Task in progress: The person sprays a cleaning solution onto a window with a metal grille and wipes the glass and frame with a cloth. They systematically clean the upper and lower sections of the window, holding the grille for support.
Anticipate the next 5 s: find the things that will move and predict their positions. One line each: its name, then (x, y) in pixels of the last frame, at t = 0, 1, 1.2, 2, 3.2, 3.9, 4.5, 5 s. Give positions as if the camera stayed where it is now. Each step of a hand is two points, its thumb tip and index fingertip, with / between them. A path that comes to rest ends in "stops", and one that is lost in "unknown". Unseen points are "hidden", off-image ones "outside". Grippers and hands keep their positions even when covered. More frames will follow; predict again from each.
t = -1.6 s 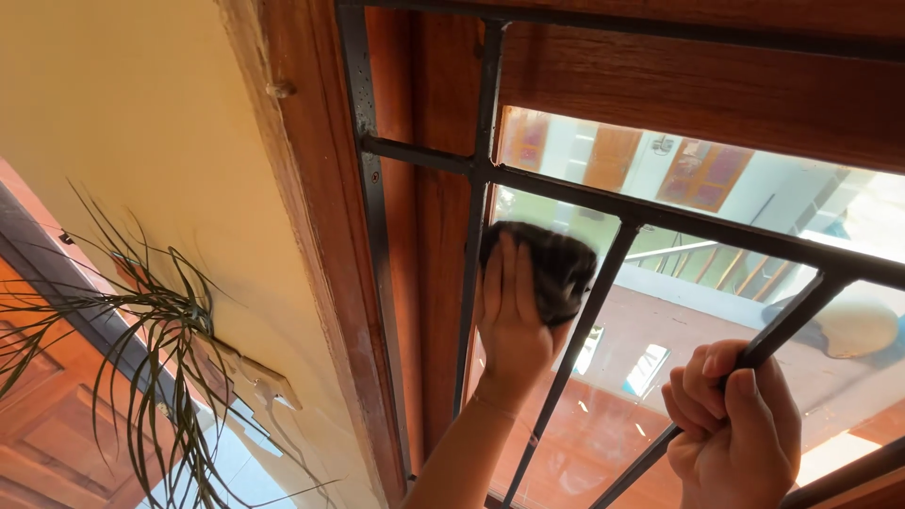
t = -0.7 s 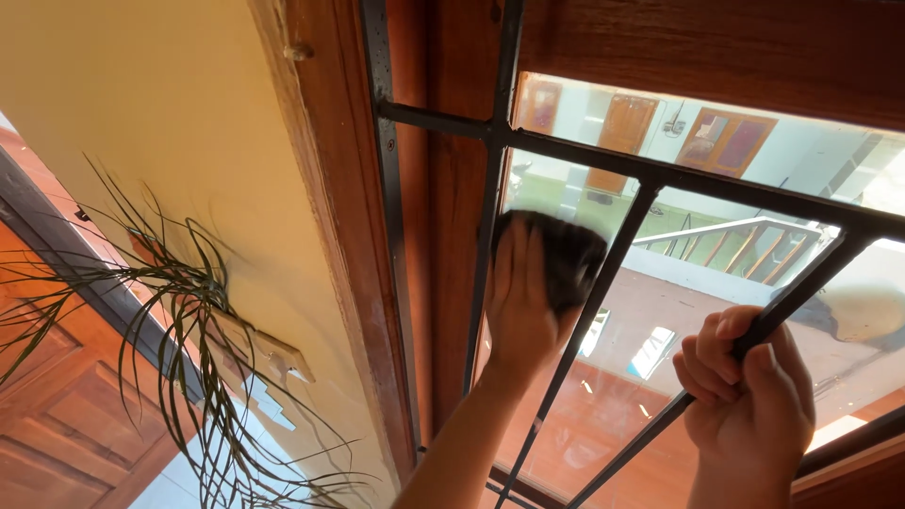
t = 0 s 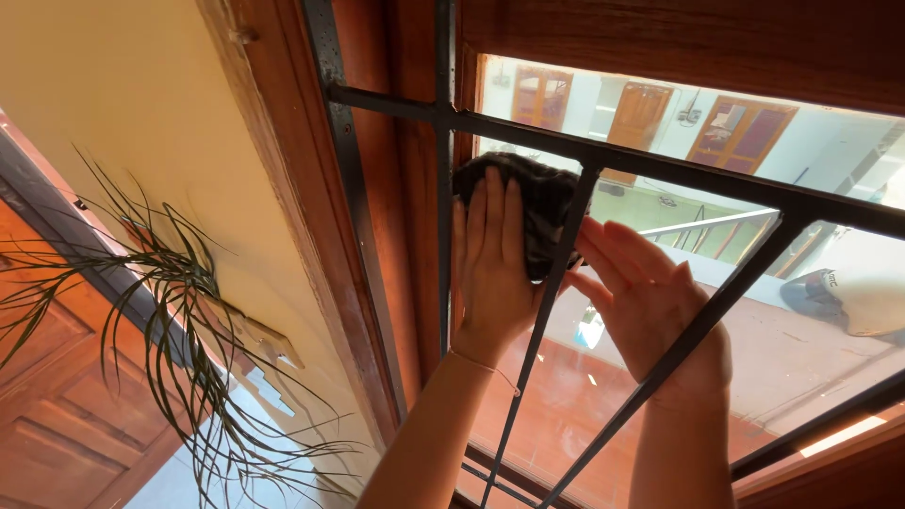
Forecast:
dark patterned cloth: (526, 209) (515, 312) (530, 240) (564, 200) (569, 255) (597, 148) (636, 246) (642, 257)
left hand: (571, 259)/(513, 186) (546, 340)/(513, 297) (566, 266)/(524, 220) (598, 253)/(544, 184) (580, 301)/(562, 239) (629, 217)/(598, 149) (630, 285)/(636, 231) (642, 315)/(629, 262)
right hand: (684, 267)/(611, 226) (707, 329)/(658, 378) (709, 329)/(656, 378) (706, 333)/(654, 377) (706, 332)/(654, 379) (712, 341)/(658, 387) (710, 334)/(656, 382) (709, 343)/(646, 369)

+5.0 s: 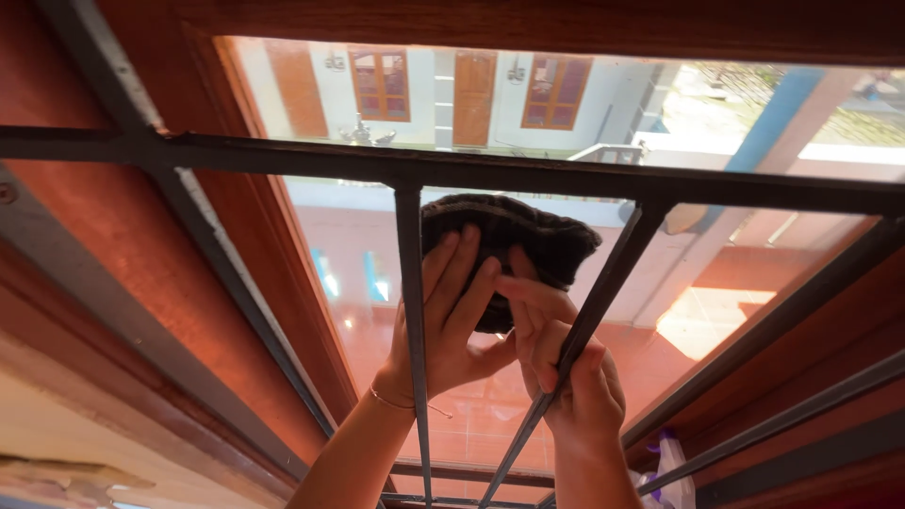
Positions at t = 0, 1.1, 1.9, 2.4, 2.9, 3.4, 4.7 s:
dark patterned cloth: (506, 254) (550, 269) (532, 290) (553, 281) (512, 268) (530, 273) (665, 250)
left hand: (523, 317)/(495, 266) (427, 297)/(456, 297) (407, 323)/(433, 353) stops
right hand: (597, 349)/(542, 387) (470, 293)/(517, 255) (491, 330)/(482, 287) (528, 313)/(530, 273) (490, 300)/(471, 269) (507, 302)/(494, 266) (586, 238)/(692, 220)

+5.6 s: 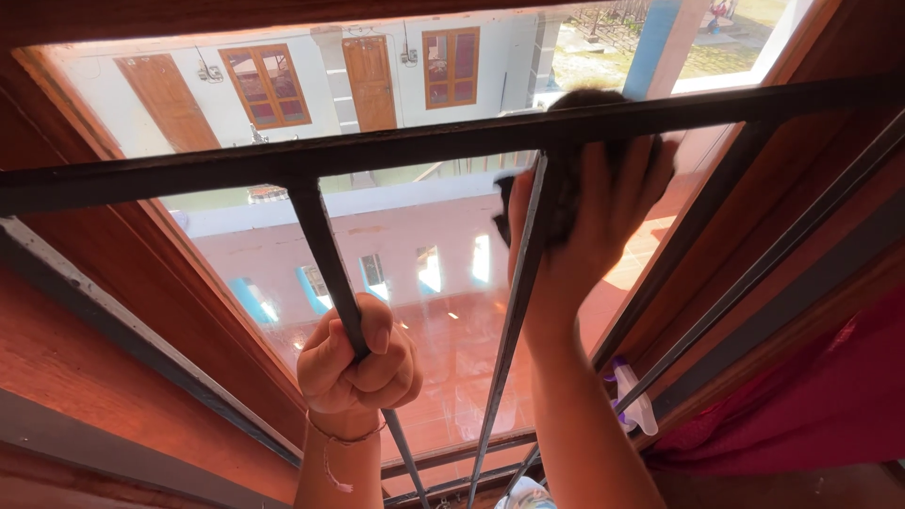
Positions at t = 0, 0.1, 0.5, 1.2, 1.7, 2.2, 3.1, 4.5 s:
dark patterned cloth: (580, 170) (578, 119) (602, 169) (526, 117) (468, 127) (441, 147) (503, 175) (438, 283)
left hand: (341, 332)/(379, 353) (342, 332)/(379, 353) (339, 332)/(377, 353) (340, 335)/(380, 353) (332, 329)/(376, 348) (335, 330)/(376, 349) (336, 334)/(376, 348) (356, 377)/(388, 413)
right hand: (524, 175)/(578, 133) (507, 151)/(556, 94) (553, 177)/(621, 134) (472, 164)/(533, 115) (437, 175)/(431, 152) (406, 202)/(392, 147) (468, 166)/(497, 131) (415, 298)/(404, 301)

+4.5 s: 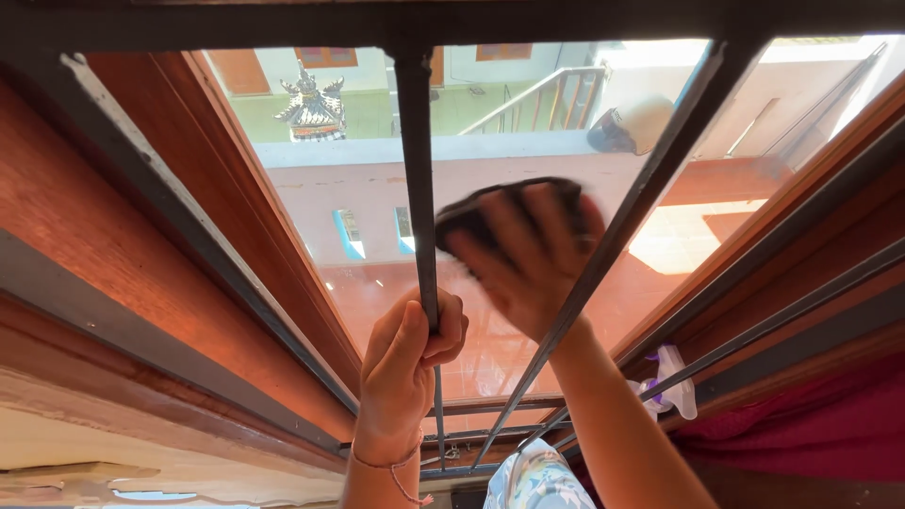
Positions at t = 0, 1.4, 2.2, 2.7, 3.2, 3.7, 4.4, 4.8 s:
dark patterned cloth: (509, 219) (604, 213) (611, 267) (687, 391) (759, 194) (741, 192) (830, 97) (822, 139)
left hand: (417, 303)/(442, 346) (415, 309)/(449, 334) (419, 312)/(450, 327) (429, 315)/(460, 315) (425, 318)/(452, 314) unknown
right hand: (482, 232)/(470, 233) (558, 215)/(638, 187) (592, 279)/(612, 242) (707, 409)/(747, 368) (747, 217)/(787, 170) (698, 204)/(742, 168) (824, 66)/(866, 40) (778, 157)/(825, 112)

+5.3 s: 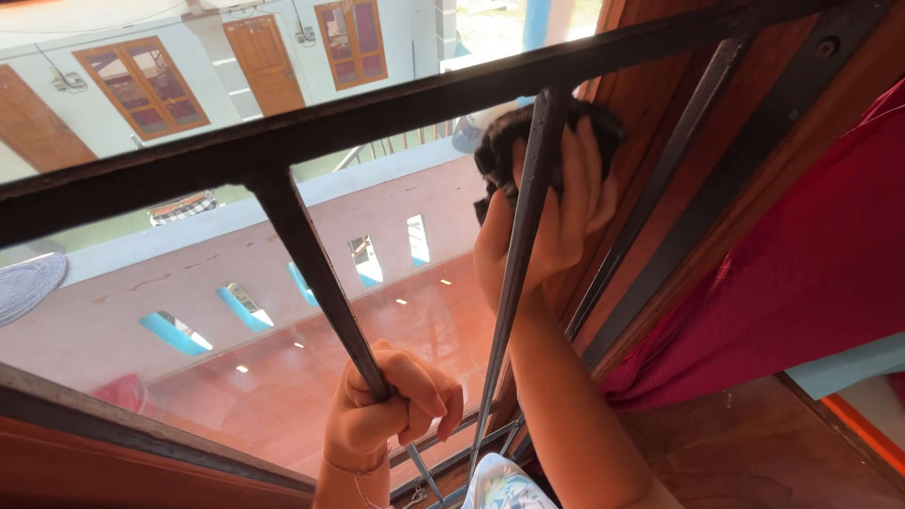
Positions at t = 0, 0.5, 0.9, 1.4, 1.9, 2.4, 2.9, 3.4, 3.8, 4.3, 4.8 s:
dark patterned cloth: (537, 148) (522, 153) (541, 103) (547, 62) (517, 173) (509, 231) (518, 175) (507, 175) (501, 246) (496, 262) (499, 250)
left hand: (423, 412)/(434, 412) (421, 406)/(431, 404) (426, 399)/(430, 400) (421, 403)/(428, 403) (422, 400)/(427, 402) (418, 404)/(418, 407) (418, 407)/(415, 408) (416, 411)/(410, 407) (415, 411)/(408, 410) stops
right hand: (520, 169)/(512, 141) (512, 156)/(527, 133) (536, 94)/(580, 46) (540, 64)/(584, 18) (523, 162)/(533, 146) (505, 224)/(525, 212) (516, 172)/(542, 154) (525, 160)/(543, 132) (512, 240)/(525, 223) (510, 257)/(509, 246) (513, 245)/(522, 223)

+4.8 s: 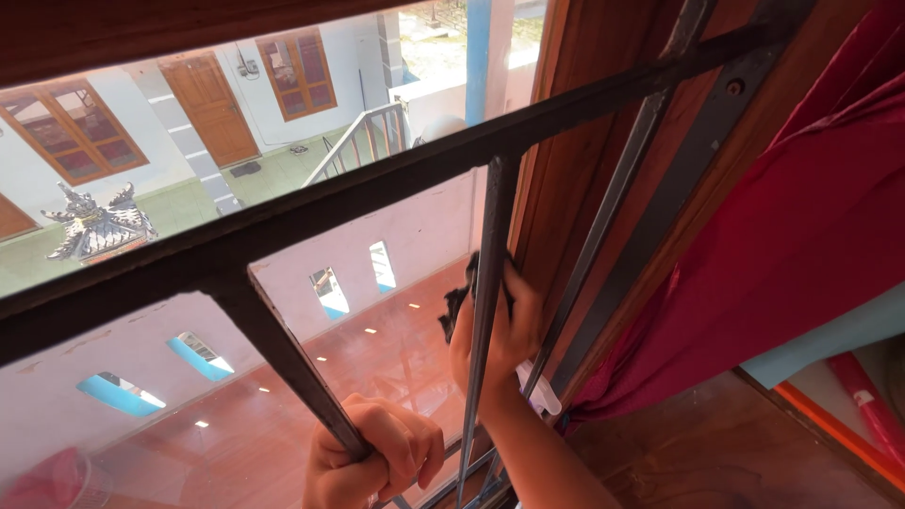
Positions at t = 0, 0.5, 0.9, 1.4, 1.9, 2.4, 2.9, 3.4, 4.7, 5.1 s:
dark patterned cloth: (471, 290) (474, 287) (476, 273) (476, 239) (493, 128) (508, 55) (514, 62) (462, 245) (429, 239) (440, 271)
right hand: (483, 284)/(490, 262) (482, 286)/(487, 271) (476, 279)/(487, 260) (469, 245)/(492, 222) (475, 158)/(509, 116) (497, 83)/(537, 36) (507, 94)/(539, 44) (449, 252)/(470, 218) (417, 263)/(435, 216) (411, 312)/(422, 269)

